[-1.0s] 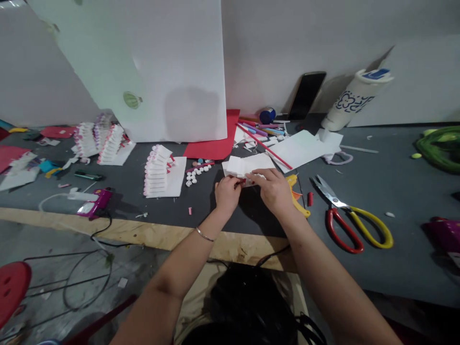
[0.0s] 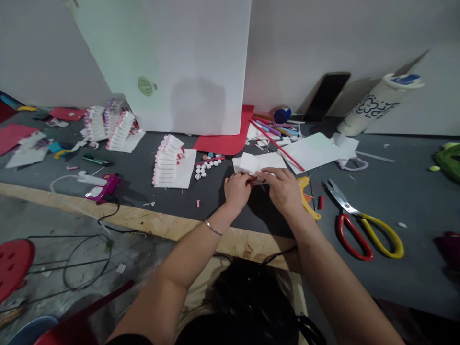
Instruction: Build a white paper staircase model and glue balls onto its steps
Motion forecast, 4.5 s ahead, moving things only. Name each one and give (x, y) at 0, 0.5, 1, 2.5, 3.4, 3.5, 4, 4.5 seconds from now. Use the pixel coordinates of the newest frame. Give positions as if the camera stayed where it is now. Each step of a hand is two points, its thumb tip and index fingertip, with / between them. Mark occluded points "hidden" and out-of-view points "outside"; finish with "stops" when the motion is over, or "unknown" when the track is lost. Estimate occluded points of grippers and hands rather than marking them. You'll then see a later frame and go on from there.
left hand: (251, 182)/(253, 181) (251, 182)/(253, 182) (251, 182)/(252, 181) (253, 179)/(251, 177) (251, 179)/(252, 178) (251, 179)/(252, 179) (250, 178)/(252, 178) (237, 181)/(243, 180)
right hand: (272, 182)/(254, 174) (272, 182)/(255, 174) (277, 181)/(259, 168) (262, 176)/(254, 169) (262, 176)/(255, 169) (262, 176)/(255, 169) (262, 176)/(255, 169) (269, 181)/(259, 166)

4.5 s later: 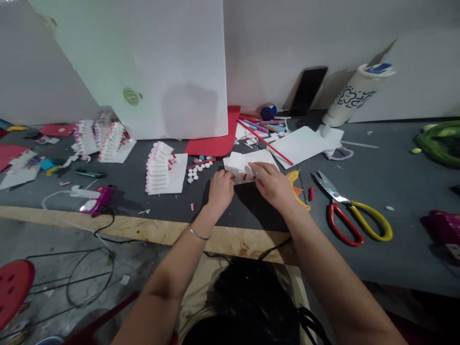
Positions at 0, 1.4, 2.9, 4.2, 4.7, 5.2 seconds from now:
white paper staircase model: (247, 164) (247, 171) (254, 169) (246, 165) (240, 180) (234, 196)
yellow hot glue gun: (295, 188) (295, 188) (295, 188) (295, 188) (287, 185) (272, 176)
left hand: (229, 182)/(235, 180) (235, 174)/(238, 174) (227, 173)/(234, 171) (217, 174)/(217, 165) unknown
right hand: (259, 179)/(248, 165) (256, 170)/(240, 164) (289, 171)/(277, 159) (279, 174)/(275, 170) (288, 201)/(291, 192) (278, 189)/(276, 184)

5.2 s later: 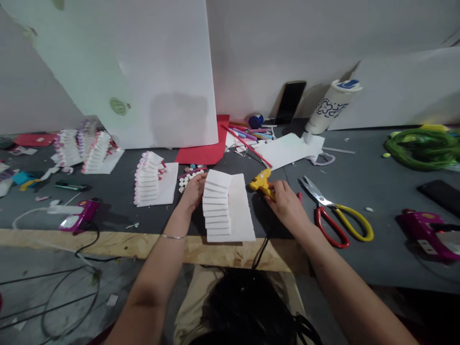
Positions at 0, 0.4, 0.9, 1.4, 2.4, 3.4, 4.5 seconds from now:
white paper staircase model: (226, 205) (226, 204) (219, 205) (226, 204) (230, 198) (224, 186) (226, 188)
left hand: (213, 179)/(213, 176) (214, 179)/(213, 176) (208, 175)/(214, 173) (213, 177)/(210, 173) (209, 175)/(207, 162) (212, 173)/(208, 167) (215, 176)/(203, 166)
right hand: (269, 197)/(267, 191) (270, 191)/(272, 183) (264, 197)/(264, 190) (263, 194)/(263, 194) (249, 207)/(254, 203) (260, 192)/(262, 183) (272, 194)/(268, 181)

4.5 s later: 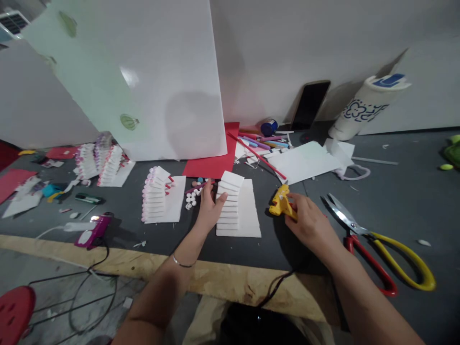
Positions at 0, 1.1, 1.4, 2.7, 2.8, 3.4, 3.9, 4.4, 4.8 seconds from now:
yellow hot glue gun: (282, 203) (272, 214) (272, 214) (272, 214) (272, 214) (272, 214) (272, 214) (282, 210) (288, 207)
left hand: (225, 193)/(212, 179) (209, 190)/(212, 185) (208, 190)/(211, 185) (209, 190)/(212, 185) (209, 190)/(212, 185) (208, 190)/(211, 185) (215, 191)/(215, 183) (228, 199)/(223, 179) (230, 201)/(228, 182)
right hand: (290, 214)/(285, 199) (258, 242)/(245, 244) (261, 238)/(244, 238) (262, 228)/(244, 219) (261, 227)/(244, 218) (256, 214)/(241, 207) (274, 207)/(265, 196) (286, 213)/(284, 200) (290, 212)/(293, 200)

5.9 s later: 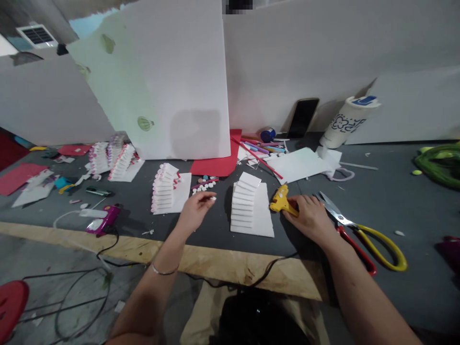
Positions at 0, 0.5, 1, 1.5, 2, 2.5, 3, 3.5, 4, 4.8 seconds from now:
yellow hot glue gun: (282, 201) (285, 194) (285, 194) (285, 194) (285, 194) (285, 194) (283, 200) (283, 201) (282, 218) (269, 223)
small rolled white paper strip: (213, 199) (265, 212) (269, 214) (271, 216) (267, 212) (257, 208) (252, 208) (255, 209) (262, 214) (269, 198)
left hand: (213, 202)/(215, 198) (268, 212)/(263, 210) (267, 213)/(260, 216) (269, 221)/(260, 223) (259, 217)/(265, 223) (258, 210)/(259, 202) (251, 204)/(254, 206) (254, 207)/(256, 207) (267, 209)/(261, 218) (258, 203)/(259, 205)
right hand: (285, 209)/(288, 203) (278, 213)/(273, 211) (275, 211)/(274, 214) (275, 211)/(275, 212) (285, 204)/(281, 204) (332, 190)/(324, 193) (286, 208)/(291, 203) (290, 212)/(295, 210) (282, 225)/(279, 209) (262, 198)/(265, 204)

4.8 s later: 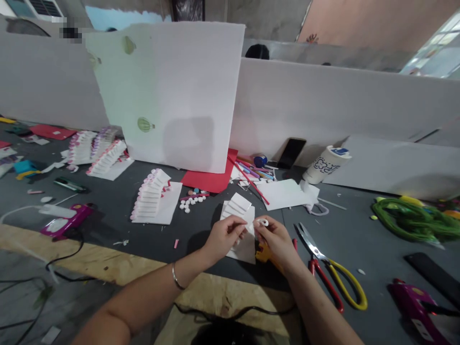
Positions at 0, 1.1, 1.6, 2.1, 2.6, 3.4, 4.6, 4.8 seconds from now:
small rolled white paper strip: (259, 223) (257, 232) (257, 232) (256, 232) (255, 231) (253, 230) (255, 235) (256, 235)
left hand: (248, 227)/(248, 228) (252, 232)/(250, 232) (250, 230)/(251, 231) (246, 227)/(248, 230) (244, 227)/(247, 229) (248, 227)/(244, 230) (246, 230)/(241, 237) (247, 233)/(242, 239)
right hand: (253, 222)/(254, 228) (250, 228)/(253, 232) (250, 229)/(251, 232) (249, 232)/(248, 232) (248, 230)/(246, 231) (250, 230)/(247, 231) (246, 233)/(246, 236) (247, 233)/(246, 237)

